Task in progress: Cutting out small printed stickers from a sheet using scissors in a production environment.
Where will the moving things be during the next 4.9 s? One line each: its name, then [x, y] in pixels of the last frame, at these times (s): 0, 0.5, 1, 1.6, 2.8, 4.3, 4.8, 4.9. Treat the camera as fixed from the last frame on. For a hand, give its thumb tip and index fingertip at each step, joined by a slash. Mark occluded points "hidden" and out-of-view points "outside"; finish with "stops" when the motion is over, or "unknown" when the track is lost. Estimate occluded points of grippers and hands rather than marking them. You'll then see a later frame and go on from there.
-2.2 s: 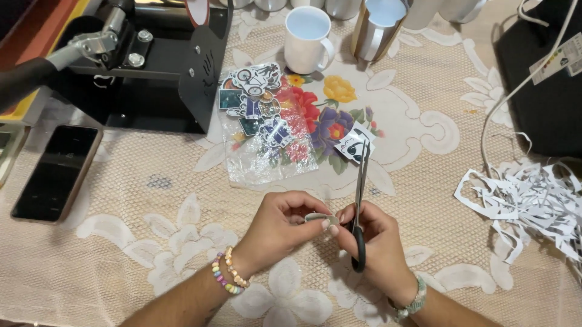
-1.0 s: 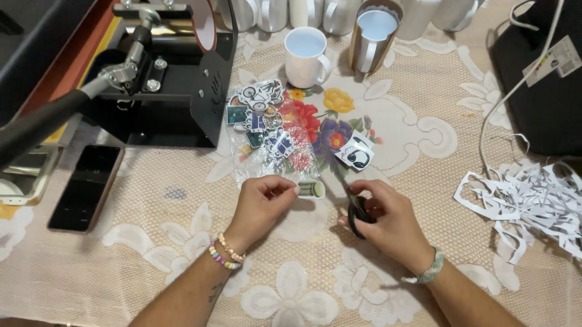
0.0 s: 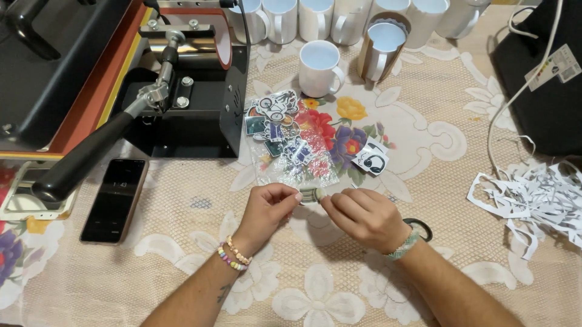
small green sticker: [311, 195] [323, 192] [316, 200] [307, 190] [275, 162] [280, 164] stops
headphones sticker: [372, 160] [372, 160] [372, 160] [372, 160] [372, 160] [321, 215] [313, 199] [312, 201]
left hand: [301, 197]/[303, 200] [293, 201]/[291, 192] [280, 196]/[285, 195] [284, 188]/[288, 192] [280, 188]/[289, 175] [308, 218]/[319, 214] [309, 206]/[313, 201] [310, 207]/[312, 198]
right hand: [324, 201]/[329, 205] [336, 197]/[338, 202] [330, 205]/[332, 208] [317, 198]/[321, 201] [296, 181]/[297, 181] [348, 232]/[362, 203] [411, 243]/[401, 216] [401, 241]/[397, 217]

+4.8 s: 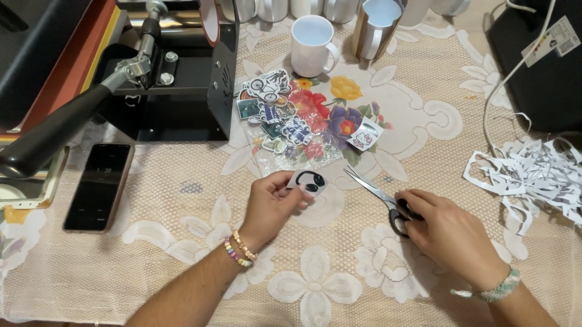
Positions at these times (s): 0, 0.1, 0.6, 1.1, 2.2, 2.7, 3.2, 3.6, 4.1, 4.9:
black-handled scissors: [386, 199] [385, 198] [389, 198] [369, 187] [364, 188] [364, 188] [364, 188] [364, 188] [369, 189] [360, 196]
headphones sticker: [308, 182] [307, 184] [306, 190] [317, 212] [315, 217] [314, 217] [314, 217] [315, 225] [319, 215] [320, 213]
clear plastic bag of stickers: [284, 125] [284, 125] [284, 125] [284, 125] [275, 108] [265, 79] [251, 42] [289, 142] stops
left hand: [304, 188]/[308, 183] [306, 188]/[308, 180] [311, 192]/[311, 193] [318, 212]/[325, 209] [315, 217]/[319, 218] [318, 217]/[307, 227] [318, 217]/[295, 225] [319, 225]/[294, 228] [326, 217]/[334, 218] [330, 215]/[324, 221]
right hand: [408, 223]/[398, 196] [399, 221]/[394, 197] [377, 229]/[383, 201] [382, 225]/[376, 188] [299, 116]/[304, 116] unknown

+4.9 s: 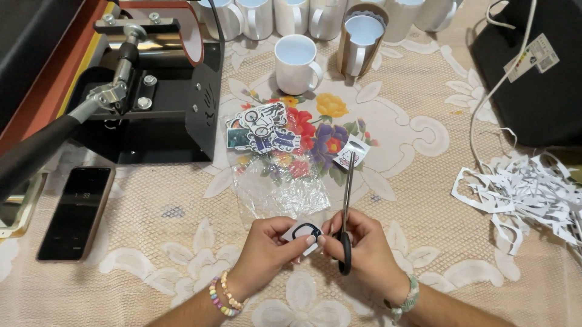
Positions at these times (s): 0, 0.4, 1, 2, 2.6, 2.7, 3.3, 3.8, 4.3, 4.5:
black-handled scissors: [345, 218] [342, 234] [353, 240] [351, 240] [334, 257] [335, 257] stops
headphones sticker: [304, 235] [297, 231] [322, 238] [322, 241] [313, 236] stops
left hand: [314, 239]/[308, 245] [309, 232]/[315, 221] [334, 238]/[337, 236] [329, 235]/[337, 233] [321, 228]/[321, 250] stops
right hand: [318, 239]/[332, 235] [318, 256]/[326, 240] [328, 253]/[333, 249] [328, 250]/[334, 253] [309, 275]/[329, 275] [312, 274]/[328, 273] [311, 272]/[327, 272] [313, 274]/[326, 272] [315, 276]/[335, 276] [315, 274]/[336, 276]

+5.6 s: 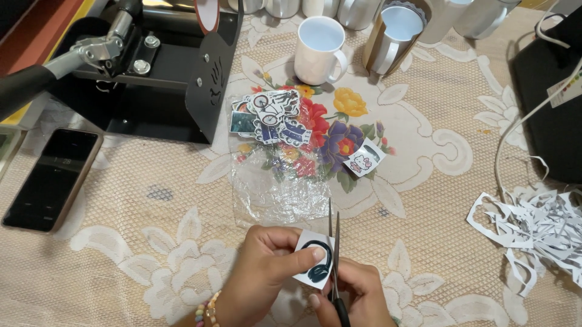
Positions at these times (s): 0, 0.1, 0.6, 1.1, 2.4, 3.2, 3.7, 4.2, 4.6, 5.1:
black-handled scissors: [335, 272] [334, 273] [328, 276] [332, 270] [381, 246] [382, 246] [380, 246] [374, 247] stops
headphones sticker: [314, 259] [312, 260] [303, 262] [308, 250] [365, 225] [366, 225] [365, 222] [358, 220] [353, 220] [359, 217]
left hand: [324, 252]/[316, 268] [323, 252]/[313, 266] [317, 258]/[308, 265] [329, 255]/[318, 281] [381, 225]/[367, 257] [384, 226]/[372, 251] [384, 225]/[372, 248] [374, 227]/[345, 237] [368, 227]/[357, 233] [373, 222]/[372, 221]
right hand: [307, 290]/[325, 298] [304, 291]/[326, 301] [308, 298]/[329, 306] [311, 289]/[326, 299] [355, 260]/[367, 269] [358, 258]/[372, 267] [356, 260]/[366, 266] [353, 263]/[361, 271] stops

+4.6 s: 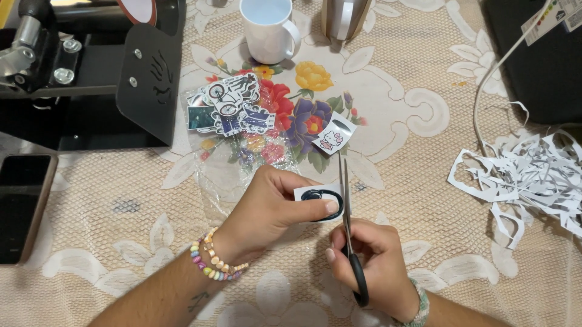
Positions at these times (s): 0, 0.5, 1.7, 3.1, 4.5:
left hand: [337, 207]/[325, 216] [339, 201]/[340, 200] [342, 215]/[347, 219] [339, 206]/[336, 211] [336, 203]/[312, 217]

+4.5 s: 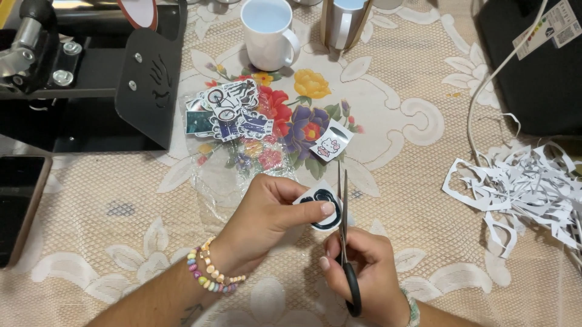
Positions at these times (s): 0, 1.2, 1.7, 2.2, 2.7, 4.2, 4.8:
headphones sticker: [319, 208] [316, 218] [321, 213] [320, 224] [318, 222] [313, 227] [328, 219]
left hand: [333, 209]/[308, 223] [331, 222]/[325, 232] [329, 208]/[330, 210] [333, 217]/[328, 232] [333, 216]/[326, 233] [324, 225]/[327, 221] [339, 210]/[340, 221]
right hand: [321, 256]/[333, 262] [320, 262]/[333, 268] [322, 258]/[335, 265] [321, 262]/[336, 266] [320, 262]/[333, 265] [318, 269]/[334, 273] [326, 256]/[341, 262]

